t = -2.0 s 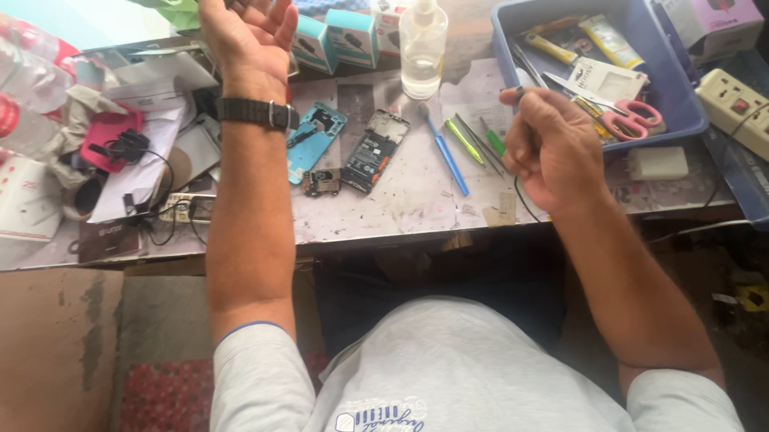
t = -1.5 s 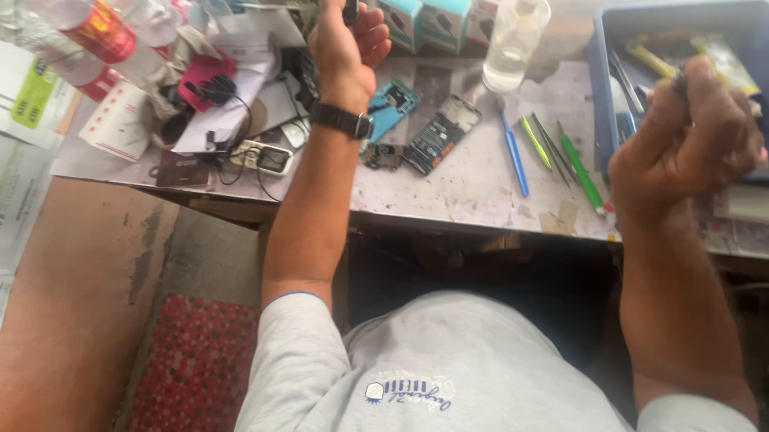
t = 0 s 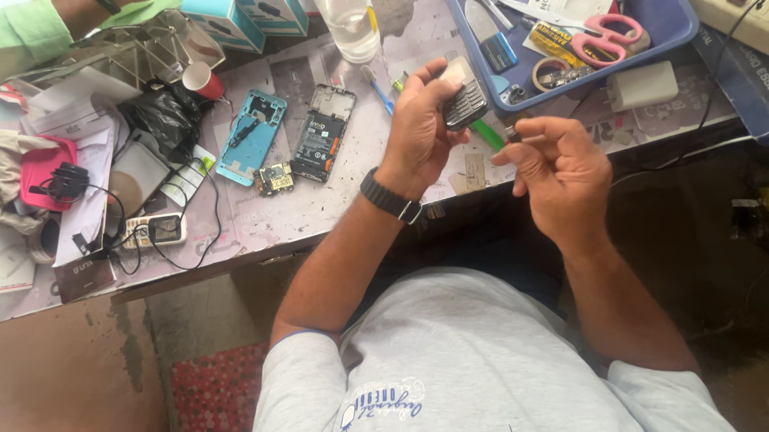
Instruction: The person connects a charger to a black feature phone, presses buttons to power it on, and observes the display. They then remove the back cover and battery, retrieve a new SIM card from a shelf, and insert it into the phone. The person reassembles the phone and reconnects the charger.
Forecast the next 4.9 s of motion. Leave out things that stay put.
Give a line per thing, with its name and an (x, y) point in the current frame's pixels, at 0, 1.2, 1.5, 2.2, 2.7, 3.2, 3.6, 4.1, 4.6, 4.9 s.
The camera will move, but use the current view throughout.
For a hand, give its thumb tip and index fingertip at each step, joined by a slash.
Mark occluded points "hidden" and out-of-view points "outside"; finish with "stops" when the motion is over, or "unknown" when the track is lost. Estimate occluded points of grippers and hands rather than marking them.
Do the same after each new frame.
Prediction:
black feature phone: (459, 96) (463, 86) (461, 88) (470, 77) (476, 59) (509, 37) (582, 3) (553, 14) (553, 14) (542, 3)
black charger cable: (512, 133) (500, 131) (502, 130) (507, 120) (512, 110) (534, 100) (567, 63) (570, 64) hidden hidden
left hand: (448, 79)/(444, 62) (470, 94)/(424, 47) (469, 97)/(420, 49) (477, 86)/(428, 34) (485, 75)/(432, 12) (527, 43)/outside outside (334, 183)/(303, 166) (261, 190)/(257, 203) (254, 190)/(250, 205)
right hand: (512, 146)/(520, 131) (500, 140)/(508, 131) (501, 141)/(508, 130) (505, 130)/(514, 120) (507, 121)/(519, 113) (548, 128)/(619, 95) (645, 174)/(724, 156) (429, 229)/(463, 194) (481, 72)/(502, 52) (522, 41)/outside

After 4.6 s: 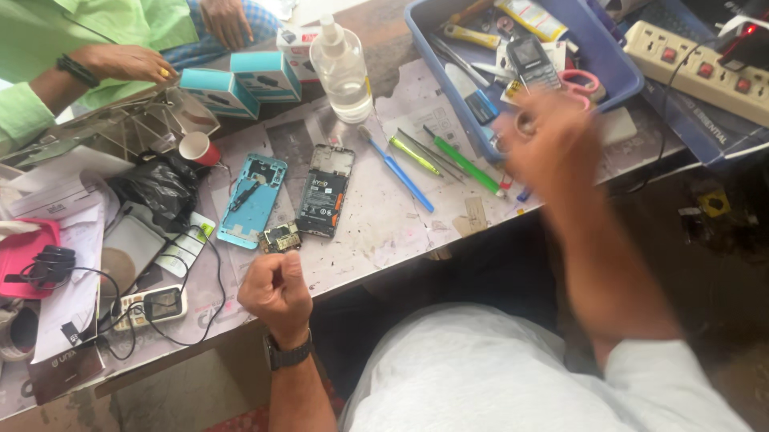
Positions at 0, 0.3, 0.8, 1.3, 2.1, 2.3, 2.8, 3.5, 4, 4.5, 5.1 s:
black feature phone: (533, 65) (525, 60) (471, 91) (417, 111) (417, 142) (418, 143) (433, 126) (448, 115) stops
black charger cable: hidden hidden hidden hidden (423, 202) (426, 198) (431, 182) (438, 172) stops
left hand: (292, 251)/(287, 265) (284, 252)/(279, 267) (292, 253)/(284, 269) (313, 249)/(303, 257) (403, 138)/(405, 117) (359, 113)/(352, 99) (302, 104)/(298, 110) (317, 103)/(311, 109) stops
right hand: (498, 121)/(517, 104) (512, 92)/(553, 50) (466, 118)/(517, 74) (414, 140)/(456, 102) (444, 150)/(408, 141) (447, 150)/(414, 131) (460, 139)/(433, 122) (473, 132)/(452, 113) stops

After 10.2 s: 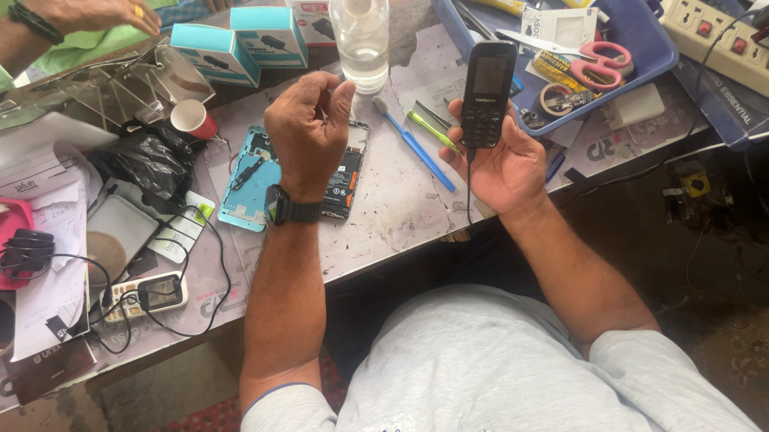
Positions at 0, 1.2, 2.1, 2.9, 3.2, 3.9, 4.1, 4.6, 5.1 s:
black feature phone: (488, 95) (497, 81) (490, 87) (494, 88) (495, 86) (497, 84) (497, 85) (503, 79) (503, 79)
black charger cable: (471, 155) (475, 142) (471, 149) (476, 148) (476, 148) (478, 145) (479, 146) (481, 142) (481, 140)
left hand: (352, 82)/(340, 85) (355, 73)/(341, 68) (354, 73)/(343, 83) (361, 73)/(349, 77) (366, 81)/(349, 78) (315, 73)/(324, 78) (374, 87)/(350, 105) (362, 74)/(346, 89) (280, 62)/(307, 28)
right hand: (513, 117)/(491, 92) (520, 110)/(500, 99) (514, 110)/(491, 90) (519, 110)/(496, 93) (520, 110)/(496, 94) (522, 106)/(496, 91) (523, 105)/(496, 91) (528, 102)/(495, 91) (527, 100)/(494, 90)

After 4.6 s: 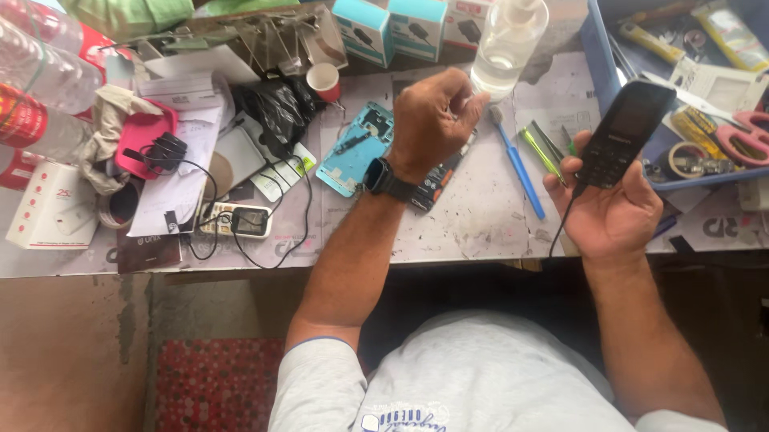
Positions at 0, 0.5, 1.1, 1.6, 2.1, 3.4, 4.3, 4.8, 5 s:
black feature phone: (625, 134) (625, 134) (614, 140) (611, 144) (612, 142) (614, 143) (611, 144) (595, 144) (595, 143)
left hand: (485, 93)/(465, 103) (419, 64)/(449, 37) (484, 103)/(473, 88) (484, 107)/(475, 92) (485, 107)/(475, 92) (489, 109)/(479, 94) (612, 123)/(616, 111) (586, 127)/(597, 120) (579, 130)/(594, 116)
right hand: (645, 165)/(612, 144) (644, 163)/(611, 143) (636, 170)/(615, 143) (633, 173)/(615, 148) (633, 173)/(615, 148) (636, 173)/(618, 144) (633, 165)/(604, 139) (605, 183)/(594, 138) (612, 180)/(593, 137)

